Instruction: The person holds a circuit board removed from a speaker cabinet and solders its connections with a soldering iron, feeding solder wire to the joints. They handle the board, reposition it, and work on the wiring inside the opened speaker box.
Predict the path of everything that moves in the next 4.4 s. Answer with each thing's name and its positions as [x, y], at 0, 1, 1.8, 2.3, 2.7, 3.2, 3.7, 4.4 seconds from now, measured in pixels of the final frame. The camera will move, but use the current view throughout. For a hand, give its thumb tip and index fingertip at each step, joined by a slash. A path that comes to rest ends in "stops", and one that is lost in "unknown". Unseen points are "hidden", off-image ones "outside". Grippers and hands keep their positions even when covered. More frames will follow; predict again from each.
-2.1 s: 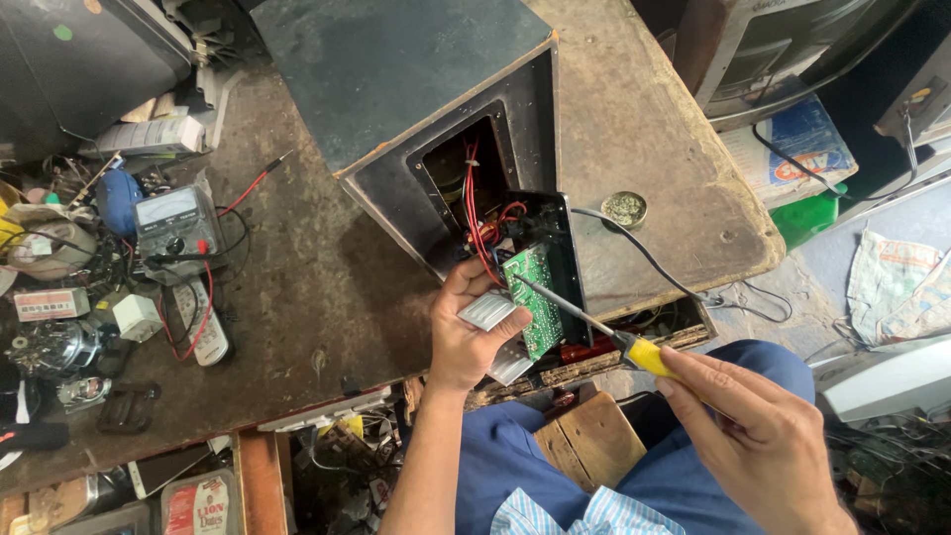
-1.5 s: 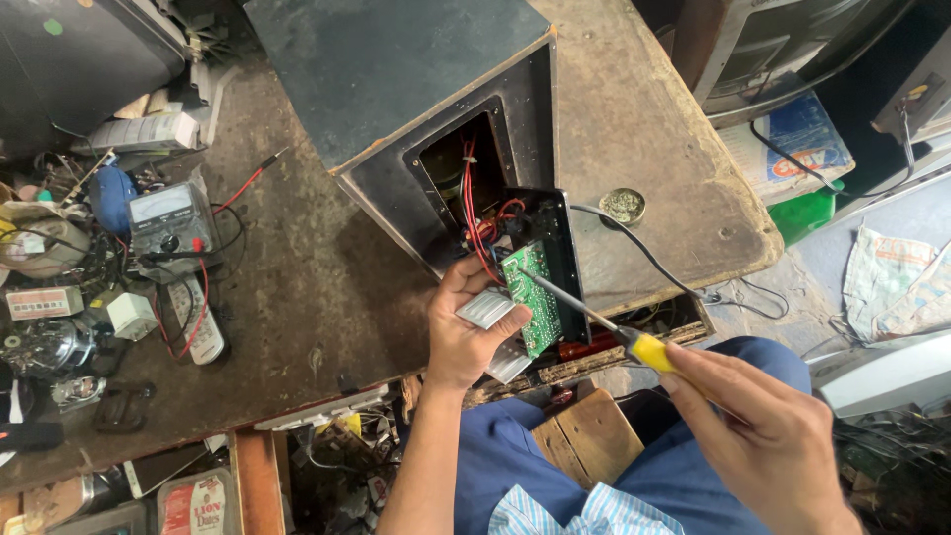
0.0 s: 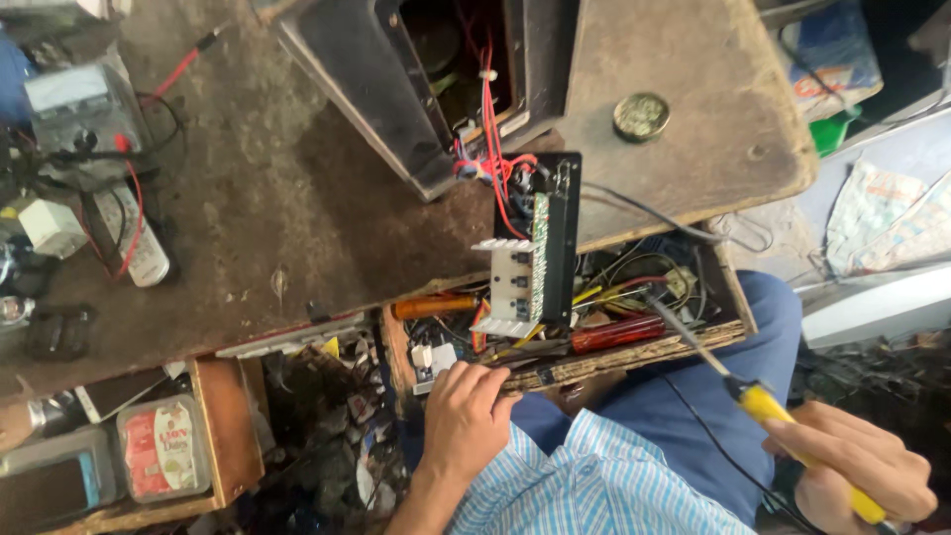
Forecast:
yellow-handled soldering iron: [750, 397] [588, 382] [559, 369] [775, 400] [831, 255] [676, 272] [662, 308] [659, 310]
circuit board with heatsink and black panel: [536, 250] [536, 250] [536, 250] [536, 250] [536, 250] [531, 228] [538, 228] [536, 234]
left hand: [517, 393]/[504, 372] [390, 346]/[409, 370] [396, 344]/[415, 367] [389, 345]/[412, 366] [405, 287]/[416, 319] [548, 226]/[482, 172] [537, 220]/[513, 170] [525, 223]/[470, 184]
right hand: [807, 440]/[781, 409] [623, 398]/[599, 387] [587, 383]/[566, 368] [807, 425]/[787, 402] [822, 344]/[788, 306] [678, 334]/[707, 280] [661, 348]/[675, 317] [658, 351]/[671, 316]

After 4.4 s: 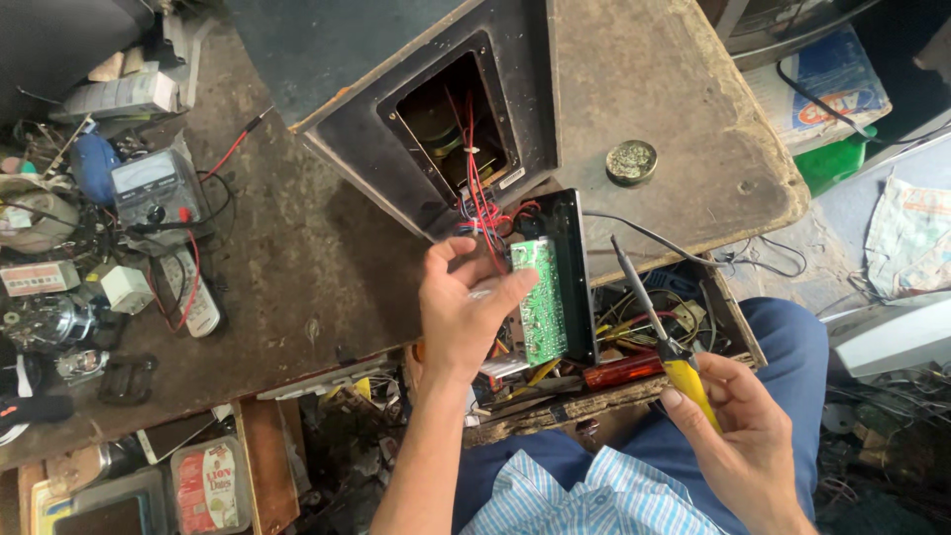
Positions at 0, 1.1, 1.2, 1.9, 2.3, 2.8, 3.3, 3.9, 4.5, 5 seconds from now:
yellow-handled soldering iron: [673, 357] [690, 348] [688, 348] [671, 360] [667, 359] [658, 361] [632, 356] [624, 353] [626, 335] [618, 328]
circuit board with heatsink and black panel: [538, 288] [540, 285] [540, 286] [515, 302] [512, 303] [521, 299] [524, 300] [526, 299] [532, 267] [520, 259]
left hand: [527, 278]/[475, 243] [571, 287]/[487, 227] [572, 287]/[490, 230] [531, 316]/[485, 242] [529, 315]/[478, 243] [528, 310]/[479, 227] [521, 310]/[479, 236] [526, 308]/[484, 238] [528, 281]/[479, 225] [510, 274]/[455, 227]
right hand: [675, 400]/[686, 363] [691, 393]/[707, 360] [690, 392]/[706, 358] [685, 405]/[695, 372] [681, 405]/[690, 371] [671, 407]/[680, 372] [658, 399]/[664, 361] [647, 395]/[655, 358] [645, 380]/[654, 340] [640, 374]/[650, 334]

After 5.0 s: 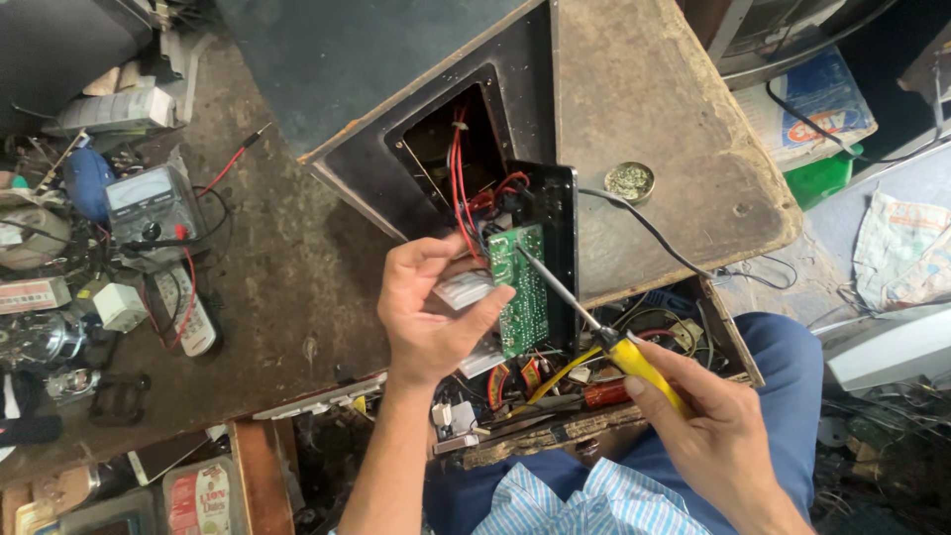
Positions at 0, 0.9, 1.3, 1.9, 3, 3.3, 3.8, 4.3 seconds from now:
yellow-handled soldering iron: [614, 343] [622, 213] hidden hidden [593, 331] [590, 336] [579, 339] [568, 339]
circuit board with heatsink and black panel: [519, 278] [517, 240] [513, 257] [500, 264] [509, 263] [511, 263] [514, 260] [518, 259]
left hand: [508, 292]/[454, 246] [528, 275]/[477, 258] [517, 283]/[457, 244] [489, 274]/[437, 243] [491, 264]/[444, 239] [494, 263]/[449, 237] [499, 260]/[461, 240] [503, 258]/[469, 241]
right hand: [637, 389]/[645, 349] [578, 256]/[601, 249] unknown

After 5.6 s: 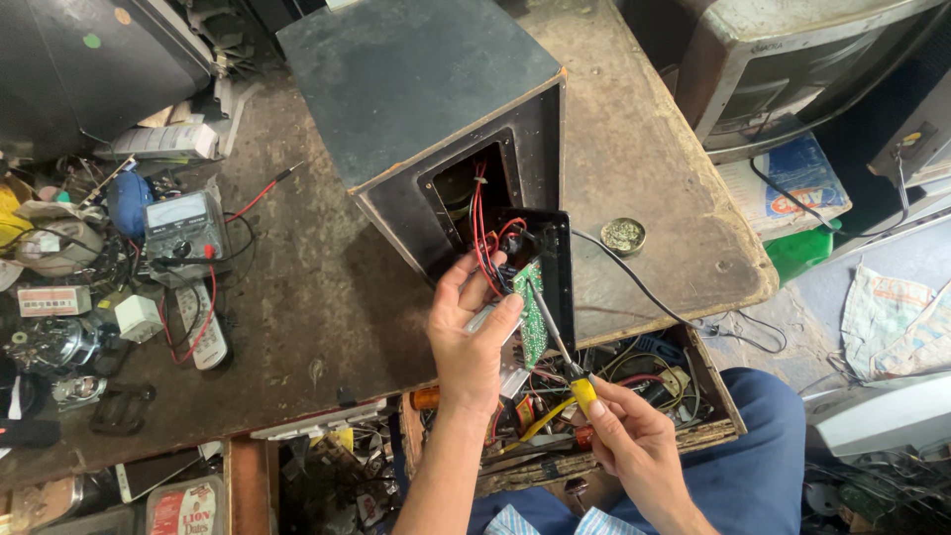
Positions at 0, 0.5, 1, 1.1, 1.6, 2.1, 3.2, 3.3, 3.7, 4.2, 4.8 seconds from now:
yellow-handled soldering iron: [578, 379] [583, 383] [589, 386] [589, 386] [733, 345] [687, 372] [614, 367] [613, 367] [618, 364] stops
left hand: [518, 299]/[483, 252] [515, 298]/[482, 260] [515, 300]/[480, 267] [515, 300]/[479, 268] [514, 303]/[480, 271] [500, 306]/[497, 286] [505, 300]/[502, 276] stops
right hand: [599, 410]/[587, 380] [607, 414]/[592, 388] [614, 419]/[600, 391] [614, 419]/[602, 388] [777, 374]/[783, 344] [706, 405]/[711, 371] [638, 401]/[638, 369] [636, 400]/[636, 369] [640, 401]/[640, 369] [642, 391]/[641, 361] [640, 388]/[641, 360]

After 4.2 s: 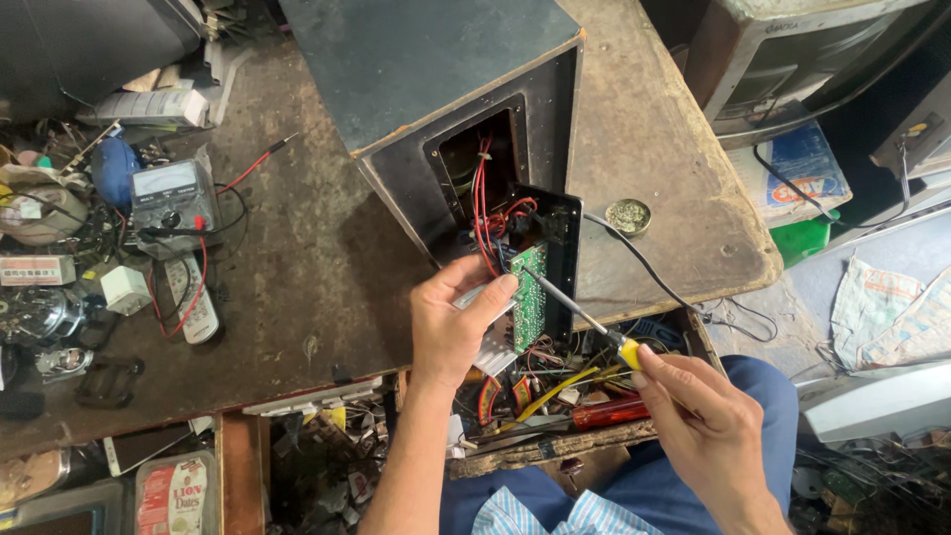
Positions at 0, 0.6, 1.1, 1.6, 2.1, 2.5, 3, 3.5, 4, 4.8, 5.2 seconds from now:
yellow-handled soldering iron: [623, 345] [624, 345] [634, 342] [644, 345] [635, 350] [633, 347] [635, 347] [635, 341] stops
right hand: [643, 377]/[644, 347] [642, 374]/[644, 346] [654, 372]/[658, 342] [662, 370]/[666, 342] [653, 377]/[656, 348] [653, 378]/[656, 348] [657, 379]/[658, 348] [651, 369]/[655, 343] [652, 365]/[656, 338] [646, 368]/[649, 341] [644, 368]/[647, 341]

